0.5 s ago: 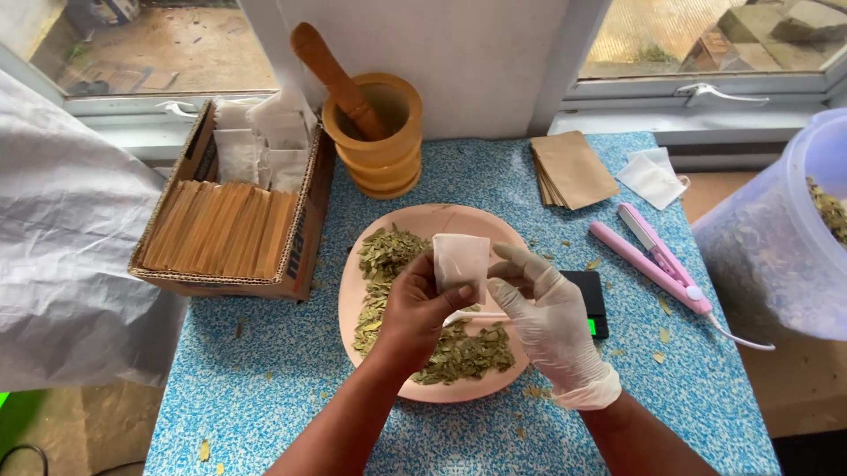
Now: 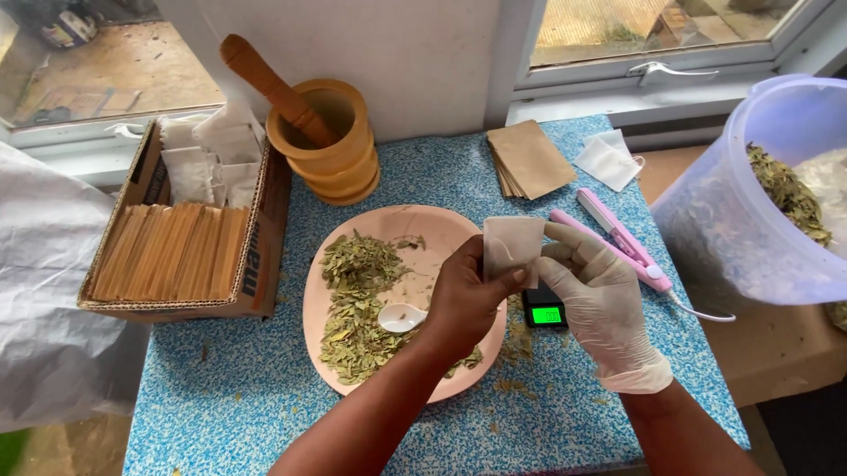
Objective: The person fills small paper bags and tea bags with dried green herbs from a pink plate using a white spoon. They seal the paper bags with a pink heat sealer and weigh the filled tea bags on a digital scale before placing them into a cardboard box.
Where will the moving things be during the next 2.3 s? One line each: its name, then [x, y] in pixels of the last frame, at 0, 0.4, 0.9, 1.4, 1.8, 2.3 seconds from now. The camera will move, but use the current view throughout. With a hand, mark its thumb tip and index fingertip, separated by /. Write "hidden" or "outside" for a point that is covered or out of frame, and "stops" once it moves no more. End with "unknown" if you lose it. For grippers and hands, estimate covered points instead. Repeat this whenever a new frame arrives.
filled white tea bag: [512, 251] [544, 257] [549, 264] [547, 269] stops
left hand: [524, 268]/[516, 245] [524, 257]/[523, 246] [528, 262]/[526, 252] [529, 271]/[520, 249] [529, 272]/[517, 243] [499, 264]/[486, 240]
right hand: [522, 259]/[533, 220] [562, 261]/[570, 221] [568, 266]/[578, 223] [565, 275]/[573, 238] [575, 267]/[581, 241] [586, 259]/[590, 238]

